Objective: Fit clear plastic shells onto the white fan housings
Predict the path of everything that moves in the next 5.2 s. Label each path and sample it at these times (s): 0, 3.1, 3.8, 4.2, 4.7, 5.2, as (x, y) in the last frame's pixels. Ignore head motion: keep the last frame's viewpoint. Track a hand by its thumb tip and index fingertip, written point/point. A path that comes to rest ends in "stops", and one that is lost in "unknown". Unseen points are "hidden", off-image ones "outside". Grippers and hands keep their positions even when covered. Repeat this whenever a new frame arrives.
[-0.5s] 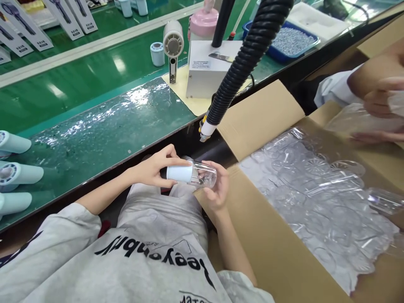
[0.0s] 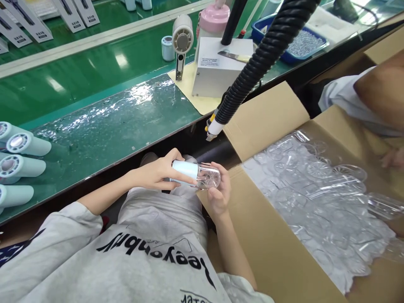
white fan housing: (186, 172) (119, 72) stops
white fan housing: (29, 145) (33, 153) (145, 177) (150, 183) (150, 185) (152, 188)
clear plastic shell: hidden (182, 180) (166, 177) (165, 180) (162, 183) (163, 186)
left hand: (181, 187)/(195, 186) (78, 155)/(84, 140) (158, 186)/(164, 168) (159, 194)/(168, 170) (154, 200)/(166, 169) (154, 203)/(167, 173)
right hand: (209, 186)/(211, 164) (179, 181)/(169, 169) (164, 181)/(168, 185) (167, 176)/(172, 181) (165, 195)/(168, 178) (165, 192)/(170, 176)

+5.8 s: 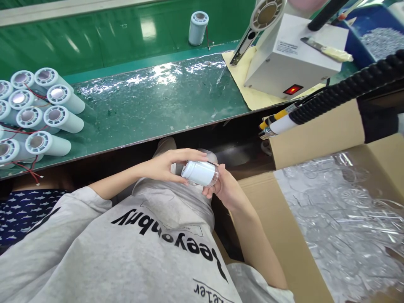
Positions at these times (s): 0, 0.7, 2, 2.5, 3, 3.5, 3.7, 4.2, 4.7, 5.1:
white fan housing: (199, 173) (200, 172) (150, 31) (168, 36) stops
white fan housing: (64, 119) (64, 119) hidden (66, 125) (141, 130) (185, 159) (190, 160) (194, 162) (195, 168) (196, 170)
clear plastic shell: hidden hidden hidden hidden hidden (204, 162) (202, 164) (201, 165) (200, 170) (200, 171)
left hand: (189, 187)/(210, 162) (193, 186)/(209, 156) (158, 36)/(138, 26) (86, 120)/(62, 124) (138, 115)/(145, 119) (195, 165)/(196, 157) (195, 177)/(199, 153) (192, 173)/(202, 149) (189, 185)/(208, 156) (190, 186)/(207, 160)
right hand: (218, 160)/(200, 170) (200, 187)/(203, 166) unknown

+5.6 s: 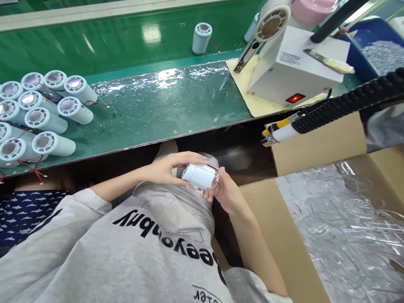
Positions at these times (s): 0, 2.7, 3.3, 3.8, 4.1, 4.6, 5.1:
white fan housing: (200, 176) (191, 39) stops
white fan housing: hidden (136, 141) (185, 175) (196, 171) (199, 168) (199, 174) (201, 177)
clear plastic shell: hidden (246, 175) (207, 166) (208, 171) (207, 172) (204, 176) (205, 178)
left hand: (192, 190)/(211, 165) (136, 119)/(141, 135) (197, 167)/(194, 173) (195, 186)/(207, 165) (197, 183)/(208, 156) (192, 191)/(213, 163) (193, 192)/(214, 167)
right hand: (219, 165)/(202, 175) (238, 177)/(228, 183) (203, 175)/(196, 168) (210, 168)/(214, 179) (201, 183)/(205, 170) (204, 188)/(209, 171) (212, 183)/(211, 169)

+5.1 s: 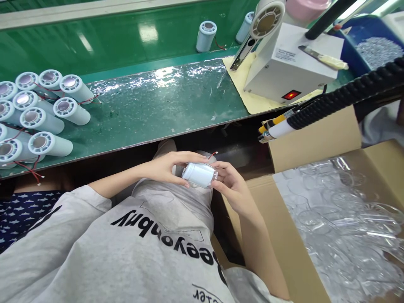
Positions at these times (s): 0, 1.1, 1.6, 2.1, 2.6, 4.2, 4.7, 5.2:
white fan housing: (199, 174) (200, 172) (202, 172) (208, 179) (205, 179) (61, 147) hidden hidden
clear plastic shell: (203, 175) (205, 174) (206, 174) (213, 182) (221, 188) hidden hidden (200, 168)
white fan housing: (71, 110) (71, 110) (71, 110) (71, 110) (71, 110) (71, 110) (71, 110) (71, 119)
left hand: (191, 190)/(212, 164) (193, 186)/(208, 161) (195, 185)/(207, 158) (201, 191)/(213, 166) (205, 189)/(211, 171) (79, 152)/(50, 142) unknown
right hand: (210, 180)/(209, 167) (222, 168)/(199, 172) (200, 191)/(211, 167) (205, 197)/(220, 175) (214, 198)/(226, 172) unknown

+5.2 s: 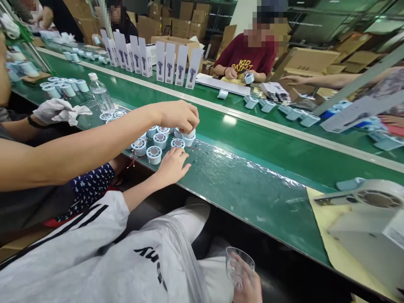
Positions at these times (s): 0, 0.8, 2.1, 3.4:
clear plastic shell: (240, 266) (236, 255) (268, 295) outside
white fan housing: (177, 146) (206, 235) (271, 285) outside
left hand: (187, 169)/(188, 164) (228, 229)/(216, 234) (247, 294)/(287, 294) outside
right hand: (244, 276)/(237, 262) (225, 257)/(227, 236) outside/(276, 296) outside

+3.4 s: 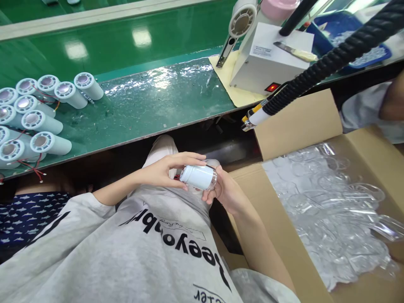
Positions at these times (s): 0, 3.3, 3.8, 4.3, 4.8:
white fan housing: (198, 177) (161, 34) stops
white fan housing: (50, 143) (170, 168) (182, 160) (188, 161) (189, 166)
clear plastic shell: hidden (193, 151) (196, 165) (195, 164) (195, 168)
left hand: (190, 192)/(208, 168) (181, 153)/(183, 158) (188, 175)/(193, 153) (186, 174)/(197, 152) (185, 182)/(202, 155)
right hand: (211, 160)/(200, 176) (189, 160)/(179, 148) (196, 162)/(196, 171) (195, 171)/(195, 166) (197, 179)/(199, 162)

